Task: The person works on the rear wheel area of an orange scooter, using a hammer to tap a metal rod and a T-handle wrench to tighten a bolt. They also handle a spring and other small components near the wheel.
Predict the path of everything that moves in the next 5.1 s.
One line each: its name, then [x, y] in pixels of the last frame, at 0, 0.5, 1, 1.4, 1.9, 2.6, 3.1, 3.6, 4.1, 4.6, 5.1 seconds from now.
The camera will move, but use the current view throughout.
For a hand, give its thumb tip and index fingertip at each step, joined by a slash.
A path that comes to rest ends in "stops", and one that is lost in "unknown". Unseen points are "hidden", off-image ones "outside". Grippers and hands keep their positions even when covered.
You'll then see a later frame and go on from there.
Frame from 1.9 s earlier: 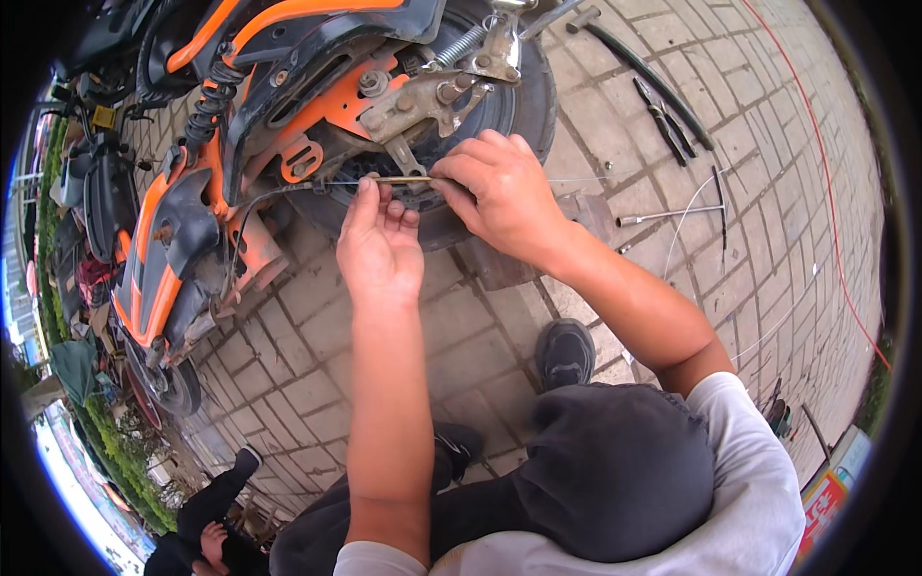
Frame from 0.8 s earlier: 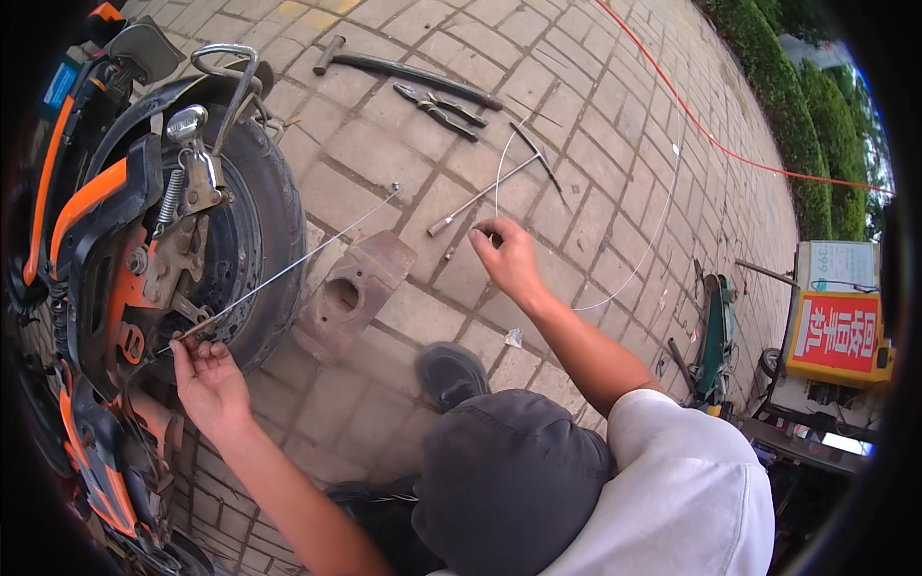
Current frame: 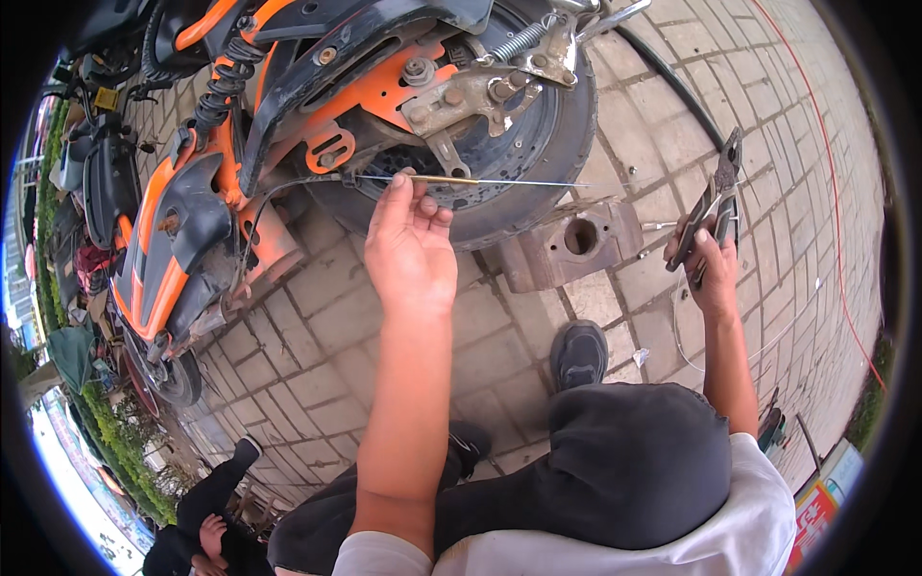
black-handled pliers: [716, 197] [427, 155] [537, 324] [536, 286] [454, 280] [444, 247] [427, 215] [425, 209] [425, 211] [425, 218] [428, 211]
thin brass sleeve: [444, 179] [491, 275] [528, 356] [580, 390] hidden hidden hidden hidden hidden hidden hidden
left hand: [398, 179]/[404, 175] [402, 170]/[407, 168] [404, 170]/[408, 167] [405, 164]/[411, 163] [416, 153]/[419, 150] [413, 154]/[420, 153] [407, 154]/[411, 156] [412, 153]/[414, 150] [413, 153]/[416, 153] [415, 159]/[420, 163] [414, 162]/[420, 167]
right hand: [703, 220]/[688, 224] [488, 197]/[487, 167] [556, 363]/[563, 344] [540, 368]/[559, 324] [473, 298]/[448, 284] [433, 289]/[439, 288] [408, 262]/[422, 239] [398, 258]/[418, 229] [400, 251]/[425, 236] [394, 266]/[412, 262] [398, 255]/[422, 256]

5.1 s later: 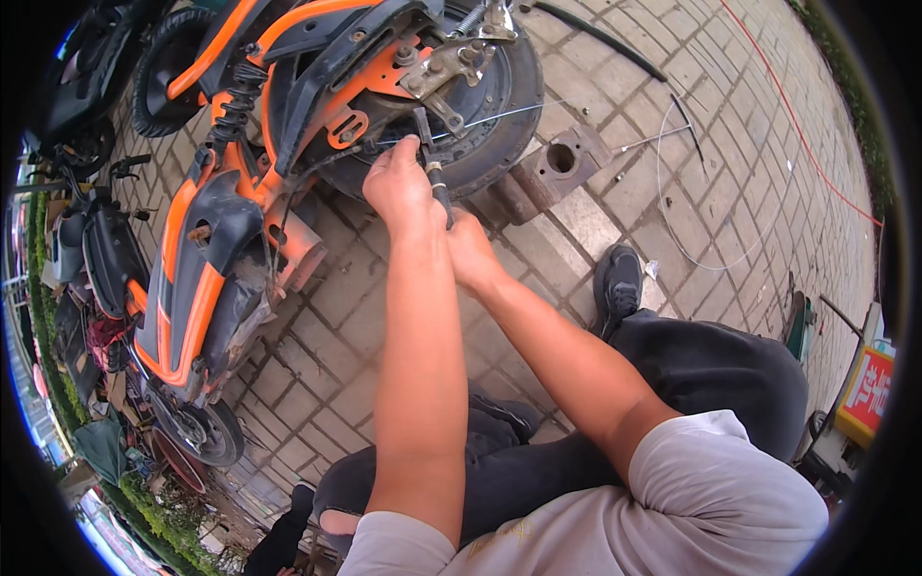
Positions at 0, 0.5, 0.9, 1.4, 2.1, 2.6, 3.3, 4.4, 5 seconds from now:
black-handled pliers: [432, 167] [434, 169] [574, 146] [665, 112] [636, 211] stops
brake cable with black sheath: [373, 144] [373, 144] [365, 147] [365, 147] [366, 145] [362, 146] [333, 166] [415, 213] [414, 214]
left hand: [410, 136]/[415, 141] [412, 135]/[414, 139] [380, 161]/[387, 164] [322, 187]/[300, 172] [318, 176]/[303, 176] [305, 187]/[292, 204] [298, 237]/[287, 247] [368, 245]/[357, 238] [370, 247]/[358, 239]
right hand: [415, 220]/[433, 226] [417, 219]/[428, 229] [522, 165]/[528, 157] [673, 135]/[689, 140] [592, 171]/[595, 153] [322, 158]/[316, 180] [301, 189]/[300, 220] [503, 220]/[504, 210] [492, 203]/[489, 196]

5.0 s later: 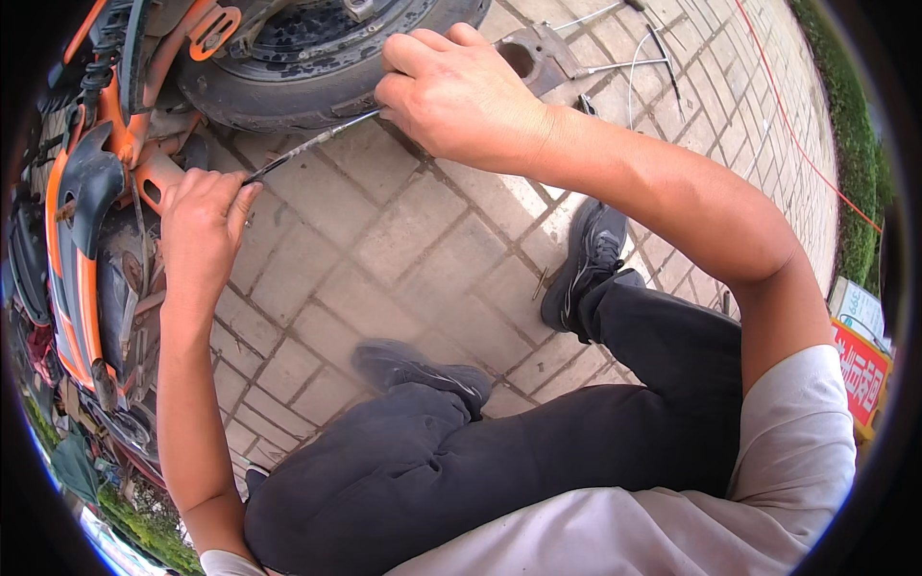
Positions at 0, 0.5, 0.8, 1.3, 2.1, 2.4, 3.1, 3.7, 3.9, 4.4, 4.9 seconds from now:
rusty metal block with a hole: [527, 62] [527, 62] [527, 62] [527, 62] [497, 98] [414, 160] [403, 158] stops
thin brass sleeve: hidden [521, 261] [525, 265] [596, 38] [542, 35] [486, 70] [437, 52] [443, 130] [438, 127] [437, 126] [429, 122]
brake cable with black sheath: [311, 143] [304, 127] [314, 140] [289, 100] [262, 99] [262, 99] [267, 91] [330, 183] [328, 179] stops
left hand: [253, 193]/[240, 185] [254, 184]/[237, 171] [261, 192]/[244, 175] [250, 195]/[220, 142] [472, 161]/[401, 106] [395, 231]/[333, 180] [246, 126]/[218, 108] [284, 201]/[275, 191] stops
right hand: [416, 118]/[412, 108] [540, 288]/[539, 287] [537, 283]/[536, 276] [612, 51]/[603, 46] [546, 39]/[532, 42] [488, 77]/[476, 80] [458, 57]/[451, 40] [471, 124]/[462, 112] [465, 123]/[458, 112] [464, 118]/[456, 107] [458, 119]/[451, 107]

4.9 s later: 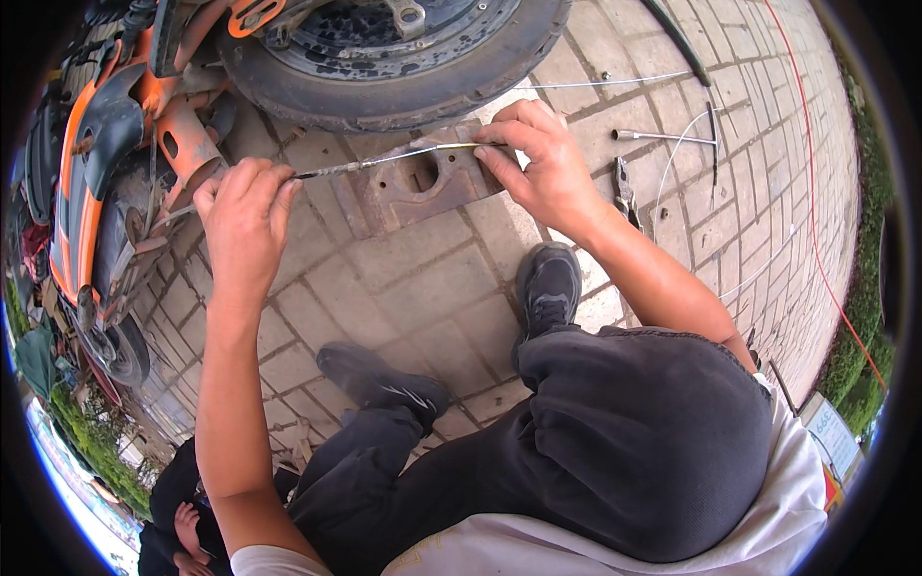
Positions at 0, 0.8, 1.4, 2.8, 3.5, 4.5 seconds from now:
metal hammer: [676, 35] [676, 35] [676, 35] [654, 21] [715, 81] [491, 86]
right hand: [485, 155]/[481, 143] [468, 152]/[468, 132] [481, 146]/[484, 138] [658, 44]/[675, 41] [672, 135]/[673, 144] [502, 179]/[510, 166]

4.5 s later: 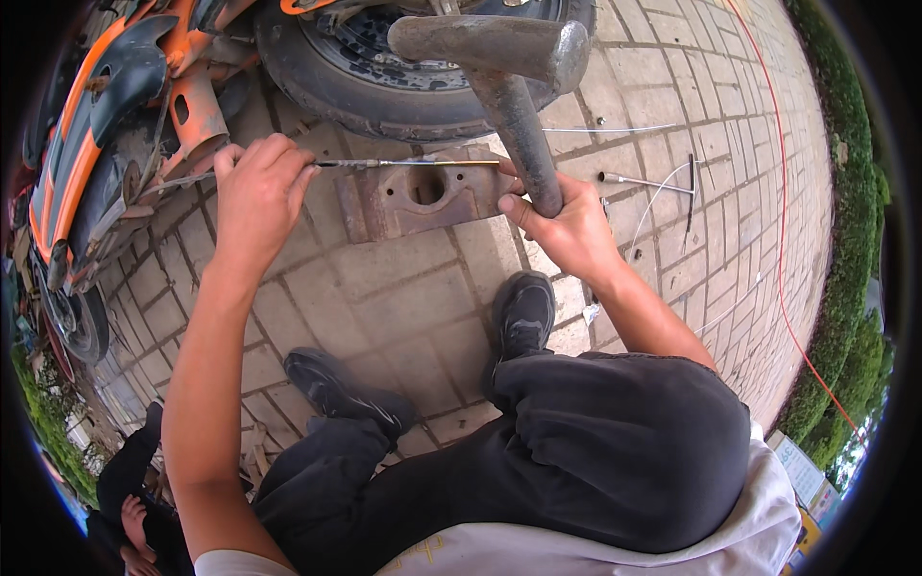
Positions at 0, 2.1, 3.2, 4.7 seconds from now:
metal hammer: [516, 115] [561, 182] [522, 143] [572, 140]
right hand: [504, 202]/[510, 192] [582, 255]/[589, 205] [514, 202]/[528, 190] [535, 193]/[537, 181]

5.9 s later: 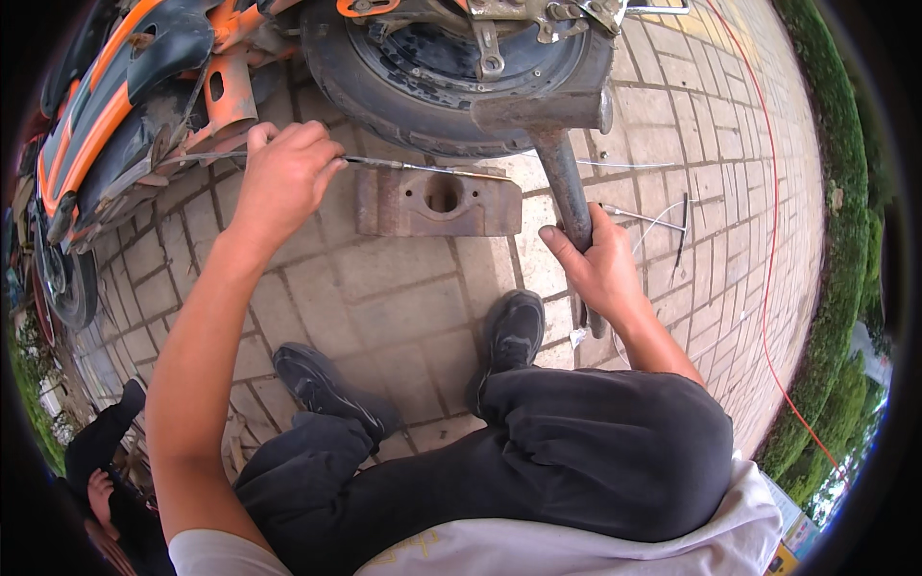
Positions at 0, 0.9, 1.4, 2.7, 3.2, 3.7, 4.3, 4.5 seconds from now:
metal hammer: [565, 184] [529, 204] [563, 159] [541, 159] [567, 165] [544, 165] [571, 177] [621, 214]
thin brass sleeve: [478, 176] [483, 173] [485, 171] [490, 194] [488, 205] [487, 199] [493, 185] [490, 184]
brake cable with black sheath: [383, 163] [389, 161] [392, 162] [405, 177] [435, 190] [436, 185] [395, 164] [393, 162]
left hand: [335, 164]/[334, 155] [339, 165]/[339, 155] [336, 165]/[335, 156] [406, 204]/[404, 170] [422, 200]/[424, 187] [425, 195]/[424, 174] [364, 162]/[363, 152] [362, 168]/[360, 159]
right hand: [546, 233]/[563, 222] [561, 250]/[576, 222] [527, 197]/[529, 186] [511, 212]/[517, 202] [503, 221]/[509, 216] [502, 211]/[510, 207] [554, 227]/[572, 220] [585, 292]/[587, 272]

